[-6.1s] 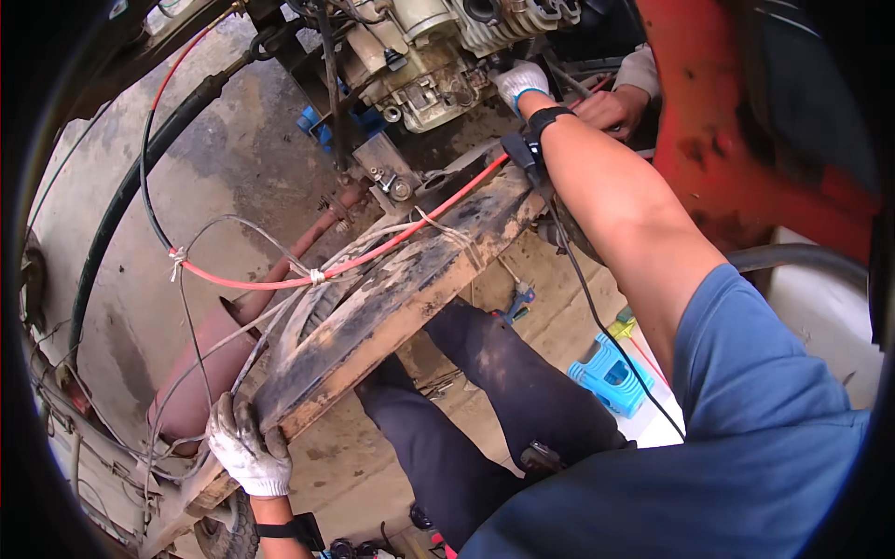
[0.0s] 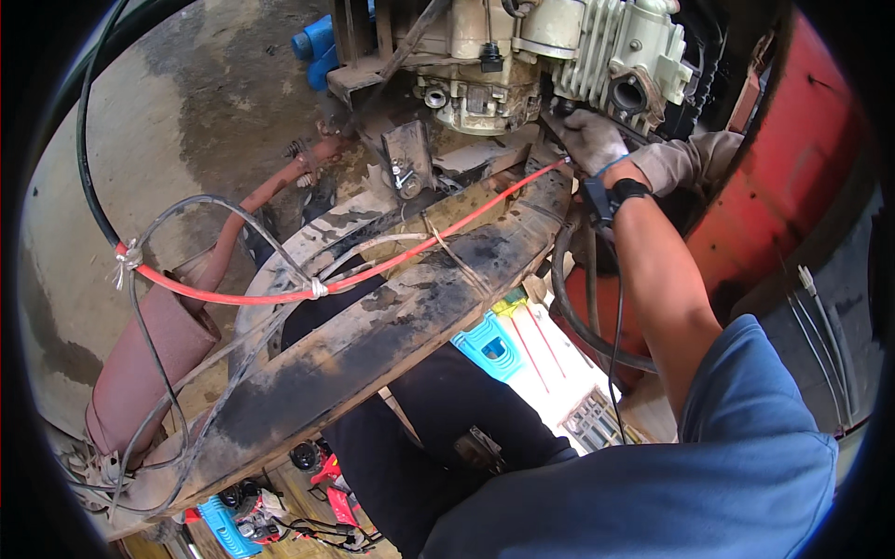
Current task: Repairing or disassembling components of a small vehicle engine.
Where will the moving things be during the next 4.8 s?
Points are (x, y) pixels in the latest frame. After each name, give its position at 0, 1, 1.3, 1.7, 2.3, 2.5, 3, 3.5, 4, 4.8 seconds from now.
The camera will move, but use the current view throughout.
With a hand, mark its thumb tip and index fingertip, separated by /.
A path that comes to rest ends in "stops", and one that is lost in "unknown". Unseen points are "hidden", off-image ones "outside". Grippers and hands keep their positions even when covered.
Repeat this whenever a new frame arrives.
metal socket tool: hidden (512, 152) (508, 147) (501, 137) (463, 95) (467, 89) (444, 135) (460, 159) hidden hidden
silver combination wrench: hidden hidden hidden hidden (607, 165) (539, 171) (537, 167) (537, 167) (546, 181) hidden
right hand: (561, 122)/(555, 115) (542, 134)/(535, 130) (536, 149)/(522, 139) (592, 143)/(570, 150) (596, 150)/(586, 155) (557, 155)/(524, 149) (508, 152)/(478, 158) (536, 160)/(484, 137) (533, 160)/(496, 156) (562, 125)/(550, 120)

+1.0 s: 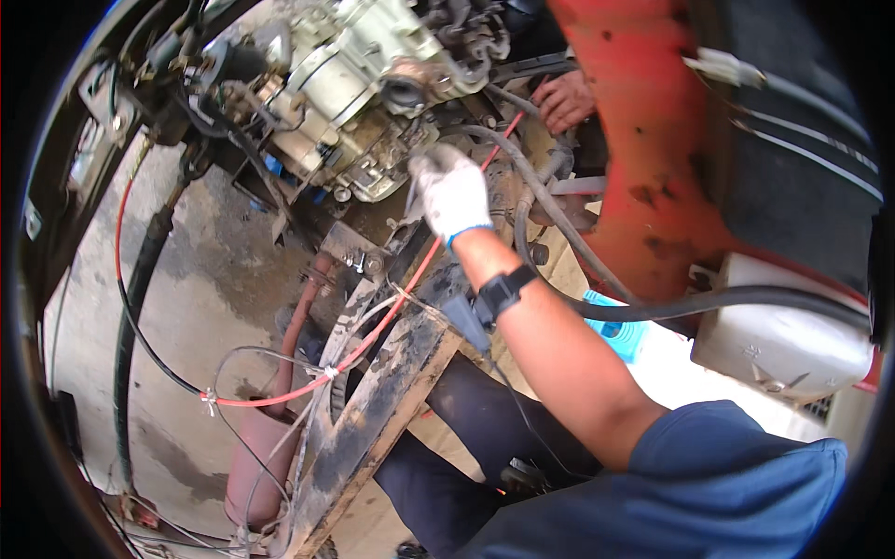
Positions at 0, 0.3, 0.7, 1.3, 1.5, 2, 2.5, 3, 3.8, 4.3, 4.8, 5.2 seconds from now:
metal socket tool: (413, 193) (399, 195) (378, 199) (297, 220) (289, 221) (303, 255) (342, 248) hidden hidden hidden hidden hidden
silver combination wrench: hidden hidden hidden (507, 131) (415, 204) (400, 209) (408, 204) (444, 199) hidden hidden hidden hidden
left hand: (51, 271)/(44, 253) (274, 246)/(269, 212) (391, 215)/(391, 217) (326, 234)/(322, 220) (312, 229)/(320, 220) (320, 254)/(323, 242) (362, 252)/(366, 239) (388, 221)/(380, 214) (327, 248)/(324, 240) (305, 254)/(307, 246) (310, 258)/(309, 248) (387, 229)/(394, 224)
right hand: (418, 162)/(422, 158) (366, 210)/(369, 201) (487, 121)/(492, 135) (489, 127)/(476, 142) (419, 180)/(392, 198) (360, 223)/(356, 236) (391, 206)/(360, 213) (415, 195)/(395, 209) (478, 115)/(469, 119) (480, 113)/(476, 113) (467, 89)/(455, 90) (485, 104)/(462, 110)

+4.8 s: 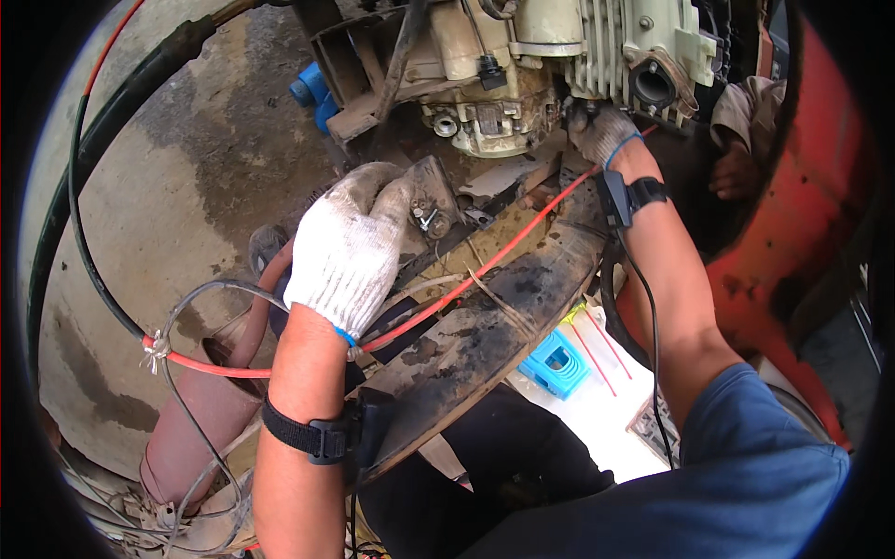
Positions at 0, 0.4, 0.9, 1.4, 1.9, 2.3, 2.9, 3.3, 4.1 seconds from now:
left hand: (400, 188)/(390, 172) (506, 199)/(502, 195) (577, 161)/(568, 158) (577, 153)/(572, 154) (574, 142)/(574, 151) (575, 142)/(577, 155) (567, 129)/(572, 146) (567, 131)/(577, 147) (580, 161)/(589, 150)
right hand: (589, 95)/(581, 89) (600, 119)/(580, 112) (603, 114)/(584, 116) (621, 114)/(614, 114) (623, 130)/(622, 124) (644, 126)/(639, 106) (684, 165)/(678, 147) (639, 139)/(627, 123) (532, 177)/(562, 146)

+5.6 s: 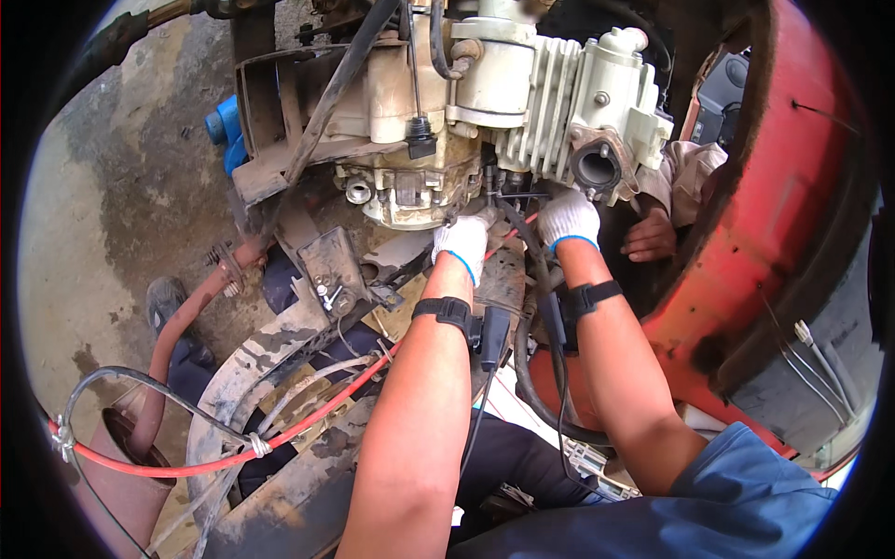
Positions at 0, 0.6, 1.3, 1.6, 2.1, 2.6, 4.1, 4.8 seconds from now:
silver combination wrench: hidden hidden (492, 208) (489, 200) (485, 189) (478, 176) hidden hidden
left hand: (486, 207)/(485, 215) (479, 201)/(484, 205) (480, 201)/(492, 206) (499, 223)/(503, 226) (462, 274)/(436, 260) unknown
right hand: (547, 211)/(551, 209) (528, 213)/(536, 205) (486, 237)/(483, 226) (508, 205)/(514, 200) (479, 203)/(477, 199) (474, 188)/(481, 188) (481, 166)/(493, 170) (479, 183)/(502, 179)

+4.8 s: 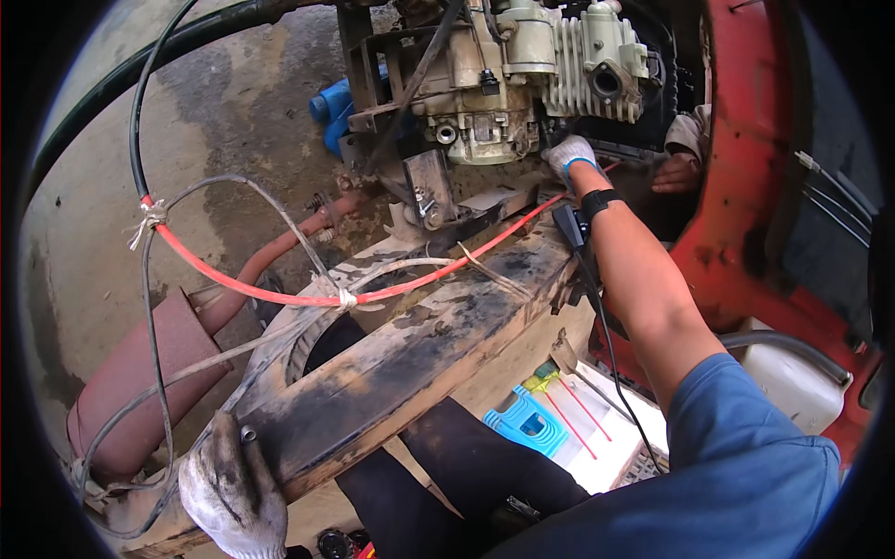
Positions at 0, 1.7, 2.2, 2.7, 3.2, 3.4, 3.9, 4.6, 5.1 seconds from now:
metal socket tool: (248, 435) (241, 428) (242, 429) (243, 430) (242, 429) (241, 430) (238, 431) (234, 428) (224, 418)
left hand: (239, 447)/(224, 414) (230, 444)/(217, 415) (230, 444)/(218, 414) (232, 445)/(219, 414) (230, 444)/(217, 414) (231, 444)/(218, 413) (231, 445)/(217, 414) (227, 441)/(213, 412) (220, 436)/(206, 411)
right hand: (538, 154)/(558, 153) (539, 164)/(552, 157) (535, 155)/(542, 157) (531, 156)/(542, 162) (534, 160)/(542, 165) (540, 162)/(548, 162) (538, 169)/(543, 163) (530, 156)/(546, 153) (524, 155)/(531, 150)

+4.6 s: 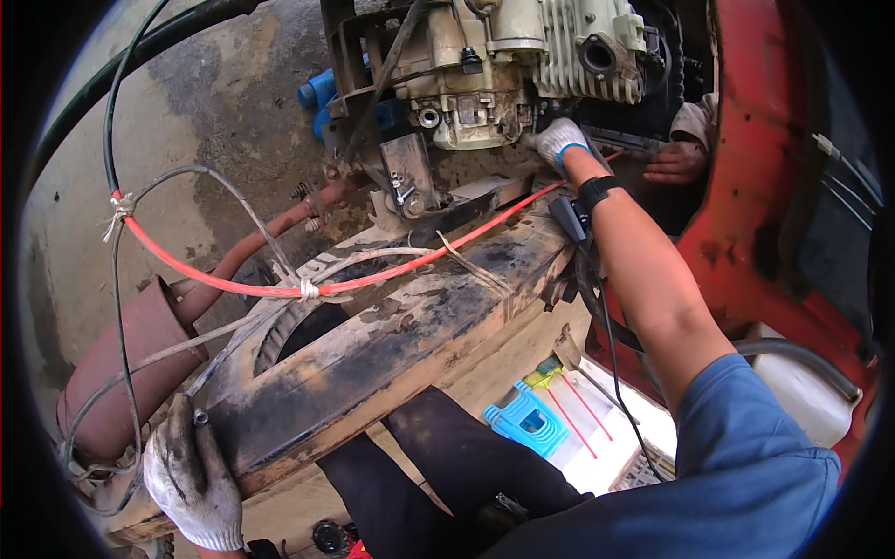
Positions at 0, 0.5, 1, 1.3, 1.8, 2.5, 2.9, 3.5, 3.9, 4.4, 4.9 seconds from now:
metal socket tool: (200, 418) (193, 407) (180, 404) (175, 395) (167, 387) (169, 389) (176, 393) (175, 398) (209, 347) (302, 247) (276, 238)
left hand: (193, 430)/(180, 401) (188, 425)/(175, 400) (185, 416)/(172, 397) (180, 412)/(166, 394) (173, 411)/(158, 390) (179, 411)/(160, 391) (183, 413)/(168, 394) (184, 415)/(168, 397) (209, 357)/(201, 331) (299, 258)/(296, 239) (273, 251)/(271, 236)
right hand: (526, 143)/(543, 141) (520, 142)/(528, 137) (516, 135)/(511, 135) (514, 134)/(507, 131) (511, 122)/(503, 122) (514, 126)/(506, 127) (536, 109)/(530, 108) (517, 116)/(511, 117) (514, 115)/(520, 116) (506, 132)/(503, 126) (498, 127)/(501, 118)

